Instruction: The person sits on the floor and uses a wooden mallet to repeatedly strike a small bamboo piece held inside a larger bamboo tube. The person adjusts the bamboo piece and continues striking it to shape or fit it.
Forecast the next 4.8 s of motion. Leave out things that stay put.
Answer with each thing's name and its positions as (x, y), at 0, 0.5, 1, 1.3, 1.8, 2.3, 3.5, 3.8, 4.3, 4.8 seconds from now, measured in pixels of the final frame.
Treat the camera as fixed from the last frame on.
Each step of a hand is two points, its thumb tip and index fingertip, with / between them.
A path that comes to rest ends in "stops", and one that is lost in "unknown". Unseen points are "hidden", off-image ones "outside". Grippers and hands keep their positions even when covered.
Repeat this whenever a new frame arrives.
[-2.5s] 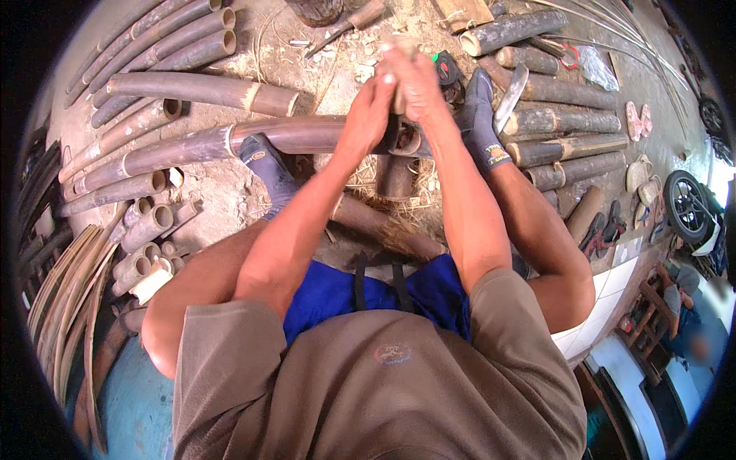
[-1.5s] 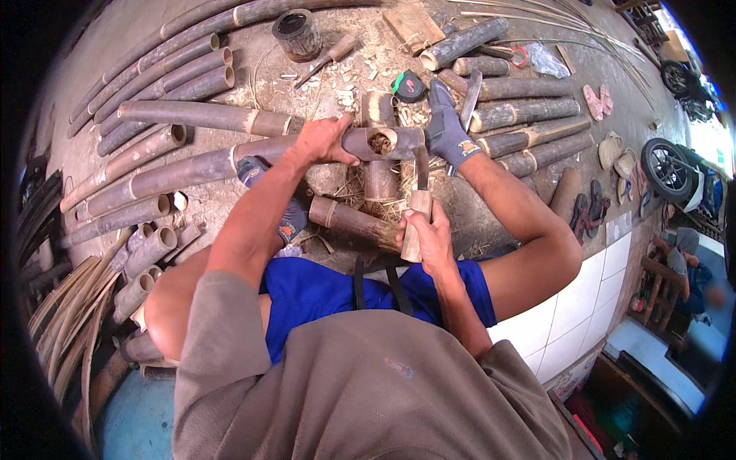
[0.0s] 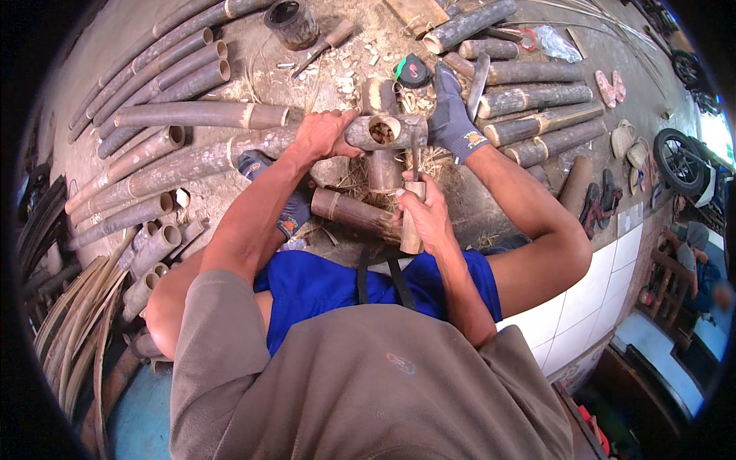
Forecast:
curved knife with wooden handle: (414, 198) (392, 187) (365, 180) (343, 164) (347, 119) (412, 181) (421, 171) (363, 177) (398, 187) (437, 127)
left hand: (360, 158)/(355, 115) (368, 160)/(361, 115) (368, 147)/(364, 115) (370, 135)/(364, 118) (378, 138)/(361, 116) (397, 142)/(356, 118) (379, 151)/(354, 123) (362, 153)/(348, 126) (374, 156)/(352, 126) (375, 158)/(354, 128)
right hand: (399, 192)/(403, 178) (382, 192)/(388, 181) (349, 169)/(356, 168) (343, 137)/(343, 147) (363, 100)/(355, 111) (399, 164)/(401, 170) (393, 166)/(397, 164) (352, 155)/(356, 161) (382, 165)/(389, 166) (412, 140)/(418, 138)

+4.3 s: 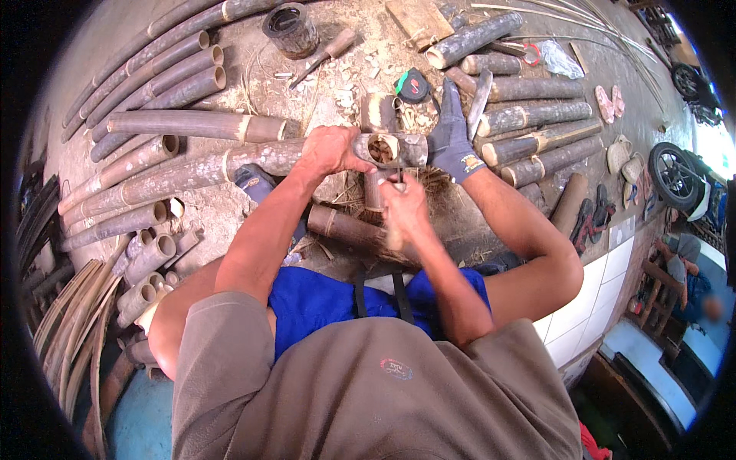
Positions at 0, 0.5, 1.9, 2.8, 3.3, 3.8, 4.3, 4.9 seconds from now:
curved knife with wooden handle: (397, 209) (439, 152) (458, 143) (386, 102) (434, 145) (356, 83) (329, 79) (329, 79)
shorter smooth brown bamboo tube: (195, 124) (195, 124) (195, 124) (195, 124) (195, 124) (195, 124) (192, 125) (609, 193)
left hand: (372, 174)/(351, 140) (373, 175)/(353, 143) (446, 123)/(429, 114) (369, 84)/(397, 109) (449, 122)/(426, 158) (366, 97)/(344, 88) (223, 142)/(230, 113) unknown
right hand: (380, 184)/(387, 184) (412, 160)/(418, 157) (459, 125)/(440, 116) (365, 68)/(370, 76) (469, 109)/(455, 115) (412, 94)/(416, 90) (407, 133)/(405, 121) (406, 242)/(445, 163)

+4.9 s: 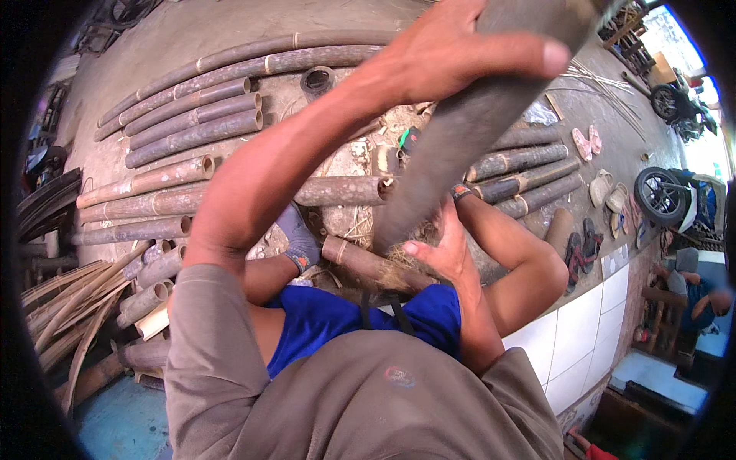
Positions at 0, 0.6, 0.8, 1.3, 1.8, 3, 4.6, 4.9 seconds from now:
long mottled bamboo pole with hole: (184, 200) (250, 194) (250, 193) (251, 194) (241, 166) (130, 102) (159, 165) (161, 161)
shorter smooth brown bamboo tube: (477, 109) (538, 214) (539, 206) (524, 198) (513, 194) (428, 98) (422, 174) (422, 174)
left hand: (563, 54)/(529, 40) (389, 209)/(382, 181) (385, 208)/(386, 178) (382, 212)/(386, 185) (332, 172)/(335, 132) (284, 16)/outside (323, 141)/(309, 55) (323, 135)/(306, 50)
right hand: (406, 240)/(433, 183) (500, 288)/(495, 270) (500, 283)/(497, 266) (487, 280)/(491, 258) (478, 243)/(493, 220) (419, 197)/(462, 174) outside/(468, 22) outside/(480, 18)

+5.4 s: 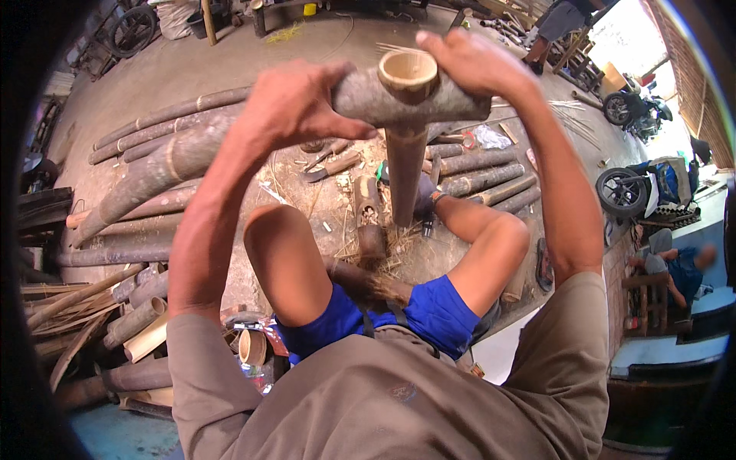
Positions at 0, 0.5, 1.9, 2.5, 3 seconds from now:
long mottled bamboo pole with hole: (195, 151) (200, 154) (212, 164) (219, 166) (221, 173)
left hand: (368, 136)/(343, 83) (373, 142)/(341, 92) (372, 166)/(358, 115) (383, 174)/(363, 132) (376, 175)/(364, 132)
right hand: (412, 35)/(451, 58) (426, 61)/(443, 72) (420, 163)/(435, 123) (420, 172)/(428, 131) (420, 173)/(426, 134)

